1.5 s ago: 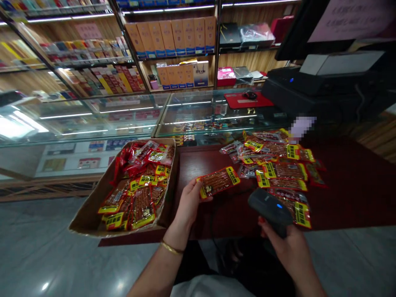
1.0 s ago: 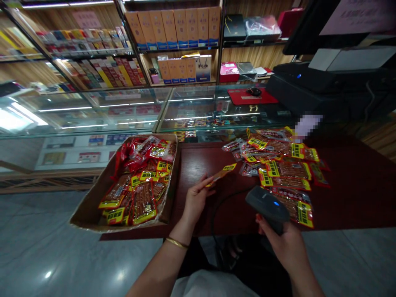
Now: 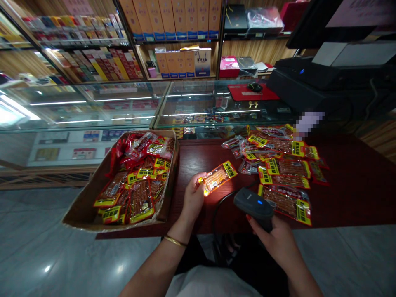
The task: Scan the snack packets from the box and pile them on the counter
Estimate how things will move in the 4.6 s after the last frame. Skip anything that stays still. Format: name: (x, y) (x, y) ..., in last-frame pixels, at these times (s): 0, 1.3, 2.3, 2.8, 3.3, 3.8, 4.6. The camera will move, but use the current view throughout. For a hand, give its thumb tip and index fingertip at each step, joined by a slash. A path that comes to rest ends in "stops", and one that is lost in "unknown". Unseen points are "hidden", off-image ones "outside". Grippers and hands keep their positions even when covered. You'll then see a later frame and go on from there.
black handheld barcode scanner: (254, 207) (290, 216) (246, 203) (251, 206) (257, 207) (264, 210) (254, 212)
long red and yellow snack packet: (217, 177) (296, 173) (324, 195) stops
small red and yellow snack packet: (140, 201) (140, 201) (140, 201) (139, 201) (122, 185) (209, 178) (207, 178)
left hand: (207, 182)/(206, 174) (297, 177)/(306, 167) (127, 200)/(128, 190) (151, 212)/(143, 176) (122, 184)/(127, 176) (204, 179)/(207, 174) (203, 178)/(205, 175)
right hand: (250, 218)/(249, 219) (284, 224)/(282, 227) (239, 217)/(243, 222) (243, 221)/(247, 225) (248, 221)/(252, 223) (256, 223)/(257, 226) (249, 225)/(249, 223)

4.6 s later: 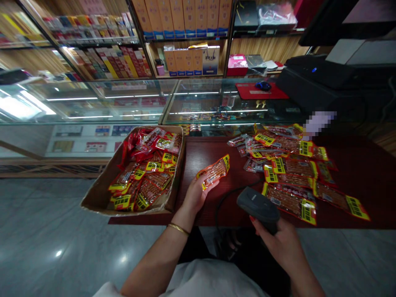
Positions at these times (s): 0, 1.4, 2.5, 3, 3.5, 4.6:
black handheld barcode scanner: (259, 208) (323, 227) (257, 202) (260, 202) (266, 204) (261, 205)
small red and yellow snack packet: (213, 172) (328, 173) hidden hidden hidden (345, 178)
small red and yellow snack packet: hidden hidden hidden (150, 188) (149, 181) (219, 170)
left hand: (210, 173)/(212, 170) (339, 175)/(335, 171) (141, 190)/(132, 172) (150, 186)/(141, 170) (155, 186)/(145, 165) (218, 166)/(218, 162)
right hand: (254, 219)/(253, 218) (307, 230)/(299, 231) (247, 217)/(249, 216) (250, 217)/(251, 217) (255, 216)/(256, 219) (256, 216)/(254, 213)

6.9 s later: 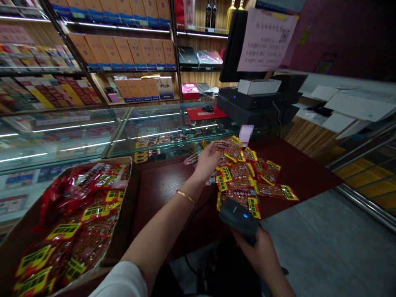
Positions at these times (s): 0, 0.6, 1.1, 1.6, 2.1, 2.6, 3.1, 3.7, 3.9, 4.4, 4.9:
black handheld barcode scanner: (239, 219) (226, 219) (215, 220) (219, 217) (227, 215) (223, 215) (224, 214) (219, 219) (215, 221) (214, 221) (221, 218)
long red and yellow snack packet: hidden hidden (92, 242) (72, 225) (168, 196) (163, 197) (161, 201) (170, 199) (169, 197) (168, 197) (180, 187)
left hand: (222, 153)/(222, 144) (52, 257)/(59, 240) (99, 247)/(115, 222) (65, 222)/(85, 214) (158, 198)/(161, 197) (158, 203)/(158, 202) (147, 206)/(163, 201) (160, 204)/(160, 202) (158, 202)/(157, 198) (157, 201)/(157, 200) (169, 194)/(169, 191)

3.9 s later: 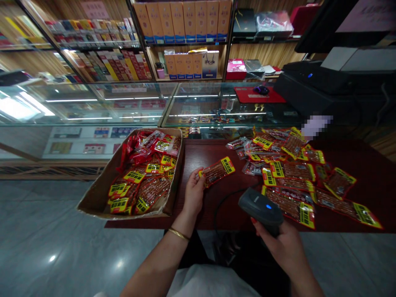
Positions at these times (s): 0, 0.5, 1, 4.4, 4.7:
black handheld barcode scanner: (261, 210) (260, 209) (271, 210) (260, 208) (260, 207)
long red and yellow snack packet: (217, 172) (216, 172) (229, 166) (285, 133) (285, 133)
left hand: (206, 174)/(203, 170) (205, 173)/(202, 171) (220, 169)/(216, 167) (147, 182)/(148, 175) unknown
right hand: (254, 220)/(254, 220) (255, 221)/(256, 223) (265, 219)/(262, 220) (255, 218)/(253, 218) (255, 217)/(251, 216)

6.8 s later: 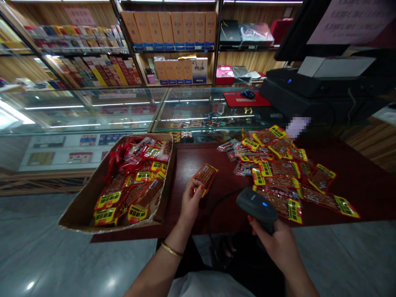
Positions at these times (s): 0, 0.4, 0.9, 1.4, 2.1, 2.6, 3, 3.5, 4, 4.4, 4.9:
black handheld barcode scanner: (257, 208) (257, 207) (257, 205) (264, 207) (292, 214) (273, 212) (250, 206) (267, 210) (258, 208) stops
long red and yellow snack packet: (145, 200) (145, 200) (145, 200) (145, 200) (145, 200) (145, 200) (144, 198) (207, 181) (211, 184) (213, 186) (215, 185)
small red and yellow snack packet: hidden (209, 181) (211, 182) (219, 179) (279, 187) (282, 196) stops
right hand: (250, 218)/(254, 225) (251, 216)/(252, 221) (250, 215)/(255, 225) (256, 216)/(259, 224) (280, 221)/(277, 230) (260, 222)/(261, 226) (240, 221)/(241, 220) (253, 221)/(255, 225) (250, 219)/(252, 224) (248, 220)/(249, 218) (249, 219)/(249, 216)

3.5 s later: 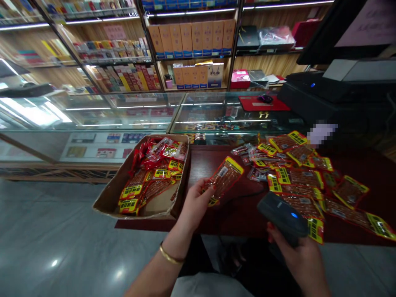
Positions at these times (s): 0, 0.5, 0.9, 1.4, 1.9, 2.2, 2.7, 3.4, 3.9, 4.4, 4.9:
black handheld barcode scanner: (283, 216) (274, 214) (270, 215) (273, 215) (295, 226) (314, 231) (326, 237) (268, 211) (270, 212) stops
long red and yellow snack packet: (223, 180) (226, 184) (228, 187) (229, 185) (272, 184) (315, 184) (332, 193) (329, 202) stops
small red and yellow snack packet: hidden hidden hidden hidden hidden hidden hidden (139, 188) (148, 179) (216, 184) (210, 180)
left hand: (216, 185)/(213, 182) (224, 190)/(220, 187) (223, 188)/(224, 187) (222, 188)/(222, 186) (262, 186)/(265, 182) (307, 184)/(315, 183) (323, 201)/(329, 192) (145, 192)/(144, 176) (149, 183)/(149, 185) (213, 187)/(212, 182) (210, 187)/(208, 182)
right hand: (269, 226)/(270, 230) (265, 224)/(267, 229) (263, 225)/(263, 222) (264, 223)/(264, 220) (286, 233)/(284, 240) (300, 237)/(294, 241) (309, 241)/(305, 248) (258, 224)/(259, 226) (259, 225)/(261, 229) (263, 224)/(266, 232) (262, 224)/(262, 226)

